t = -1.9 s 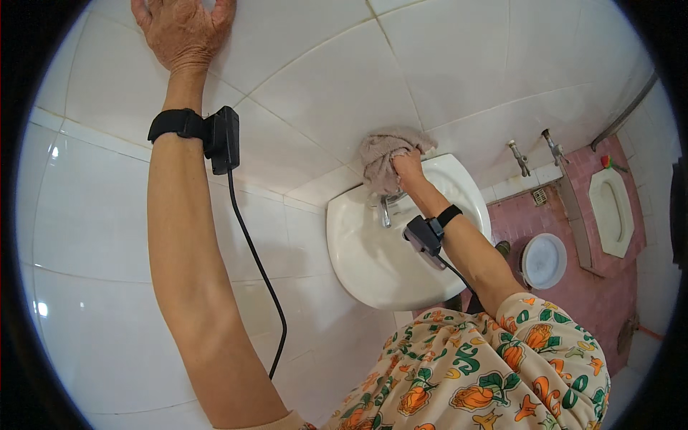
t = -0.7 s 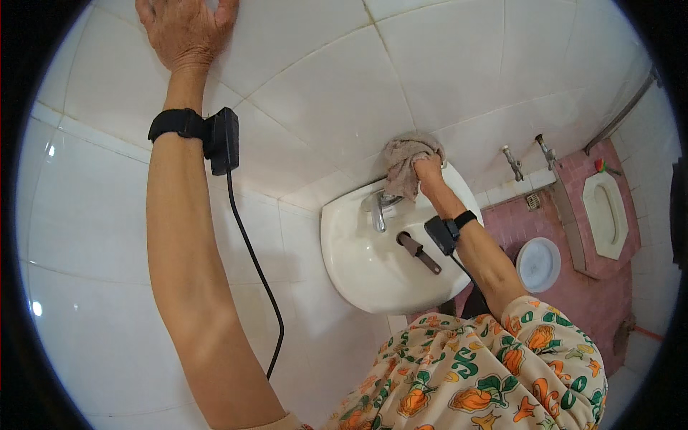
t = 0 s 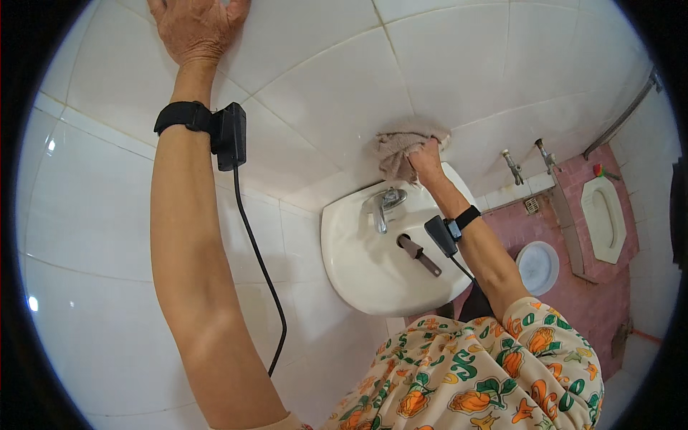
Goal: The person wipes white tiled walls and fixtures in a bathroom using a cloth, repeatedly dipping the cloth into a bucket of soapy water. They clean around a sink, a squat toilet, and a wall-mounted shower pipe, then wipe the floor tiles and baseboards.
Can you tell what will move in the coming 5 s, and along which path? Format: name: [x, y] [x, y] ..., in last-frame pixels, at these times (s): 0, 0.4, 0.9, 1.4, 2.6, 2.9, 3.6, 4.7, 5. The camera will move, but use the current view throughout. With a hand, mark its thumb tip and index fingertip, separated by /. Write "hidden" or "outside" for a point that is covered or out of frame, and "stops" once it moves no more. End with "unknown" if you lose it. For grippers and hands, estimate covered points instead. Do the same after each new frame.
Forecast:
beige cleaning cloth: [403, 149] [403, 159] [393, 146] [398, 138] [440, 145] [520, 30] [500, 60] outside [493, 20]
right hand: [404, 143]/[401, 134] [403, 151]/[402, 138] [393, 146]/[388, 140] [393, 134]/[388, 127] [439, 156]/[426, 144] [519, 40]/[510, 15] [487, 80]/[493, 58] [565, 272]/[564, 273] [546, 342]/[542, 345]

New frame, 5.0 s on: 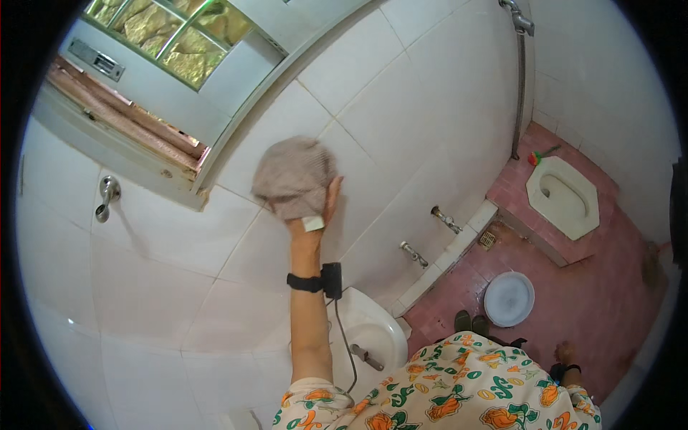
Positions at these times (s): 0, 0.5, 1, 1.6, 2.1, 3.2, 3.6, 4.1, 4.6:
beige cleaning cloth: [294, 177] [418, 97] [411, 127] [474, 161] [495, 304] [502, 301] [502, 303] [500, 299] [498, 308]
left hand: [344, 173]/[321, 154] [418, 113]/[420, 103] [412, 157]/[404, 151] [465, 193]/[474, 181] [497, 305]/[492, 296] [490, 308]/[489, 310] [499, 302]/[497, 307] [496, 304]/[491, 304] [494, 306]/[491, 307]
right hand: [560, 340]/[557, 345] [557, 320]/[553, 326] [562, 361]/[558, 370] [558, 329]/[554, 331] [500, 315]/[500, 314] [502, 317]/[503, 316] [507, 322]/[506, 318] [504, 316]/[503, 300] [504, 316]/[502, 306]

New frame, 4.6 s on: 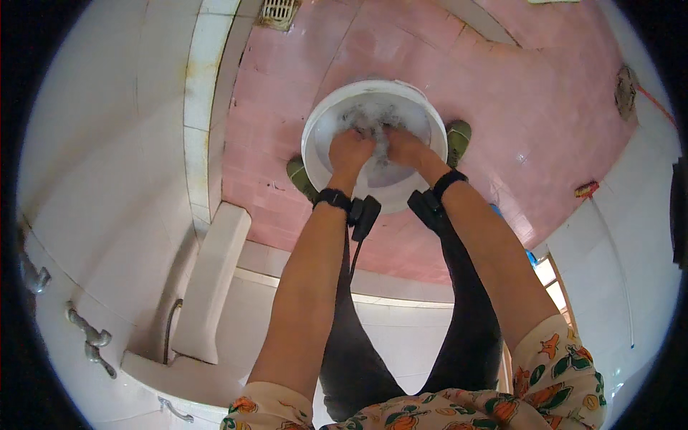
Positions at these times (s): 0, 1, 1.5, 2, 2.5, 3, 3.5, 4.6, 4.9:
beige cleaning cloth: [378, 138] [377, 166] [386, 195] [391, 185] [375, 187] [372, 184] [364, 200] [376, 209] [372, 190]
left hand: [369, 138]/[364, 140] [346, 176]/[344, 173] [372, 152]/[385, 149] [364, 151]/[368, 147] [360, 148]/[369, 144] [355, 146]/[366, 144] [345, 165]/[352, 152] [388, 236]/[380, 209] [378, 204]/[364, 175]
right hand: [395, 151]/[384, 128] [386, 192]/[398, 163] [393, 223]/[398, 187] [410, 204]/[414, 170] [378, 212]/[393, 162] [369, 205]/[386, 172] [383, 209]/[385, 155] [396, 203]/[381, 189] [392, 192]/[375, 171]

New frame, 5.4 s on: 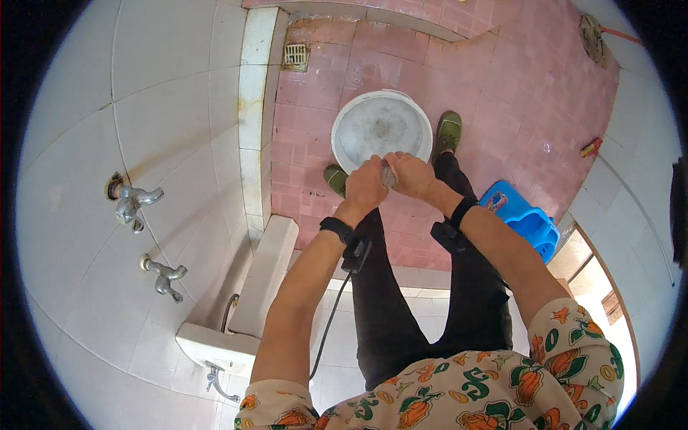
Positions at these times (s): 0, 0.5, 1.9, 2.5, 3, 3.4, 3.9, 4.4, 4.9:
beige cleaning cloth: [387, 175] [385, 178] [318, 145] outside outside outside hidden hidden hidden
left hand: [385, 183]/[379, 164] [383, 185]/[380, 165] [214, 192]/[221, 181] unknown
right hand: [396, 178]/[391, 157] [389, 186]/[391, 164] [424, 127]/[371, 74] [357, 16]/[309, 4] outside unknown

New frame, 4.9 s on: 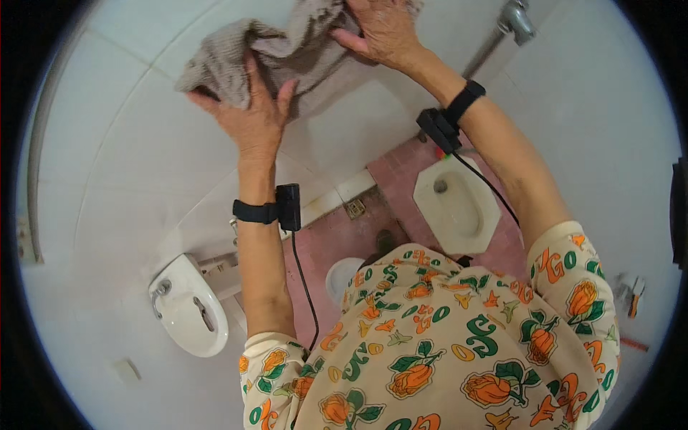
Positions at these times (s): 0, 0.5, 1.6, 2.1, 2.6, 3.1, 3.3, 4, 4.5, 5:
beige cleaning cloth: [288, 52] [296, 61] [379, 10] [376, 90] [382, 110] [313, 52] [302, 48] [328, 46] [404, 1] [397, 42]
left hand: [304, 77]/[247, 43] [318, 84]/[270, 46] [378, 45]/outside [364, 115]/[357, 88] [388, 138]/[376, 102] [339, 39]/[302, 4] [293, 8]/outside [306, 3]/outside [344, 44]/[356, 3] [328, 77]/[340, 36]
right hand: [306, 36]/outside [331, 45]/[326, 13] [407, 22]/outside [395, 106]/[418, 74] [409, 131]/[407, 104] [422, 136]/[414, 91] [440, 64]/[440, 29] outside outside [395, 44]/[400, 15]

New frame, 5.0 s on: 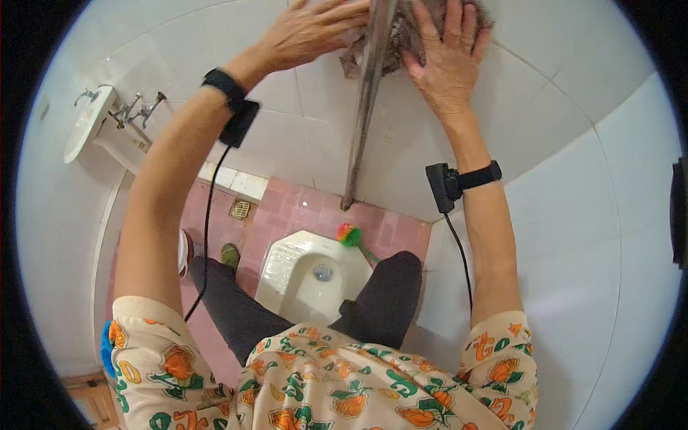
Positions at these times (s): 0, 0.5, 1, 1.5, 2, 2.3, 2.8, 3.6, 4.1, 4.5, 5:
beige cleaning cloth: [406, 38] [382, 141] [382, 159] [401, 195] [480, 64] [502, 109] [418, 202] [412, 190] [439, 202] [441, 214] [388, 182]
left hand: [326, 41]/[352, 3] [328, 19]/outside unknown
right hand: [407, 45]/[417, 7] [384, 152]/[374, 134] [381, 173]/[368, 159] [405, 206]/[394, 197] [489, 77]/[493, 56] [499, 118]/[518, 98] [402, 208]/[418, 197] [415, 198]/[424, 192] [441, 211]/[443, 205] [429, 219]/[433, 215] [405, 190]/[406, 182]

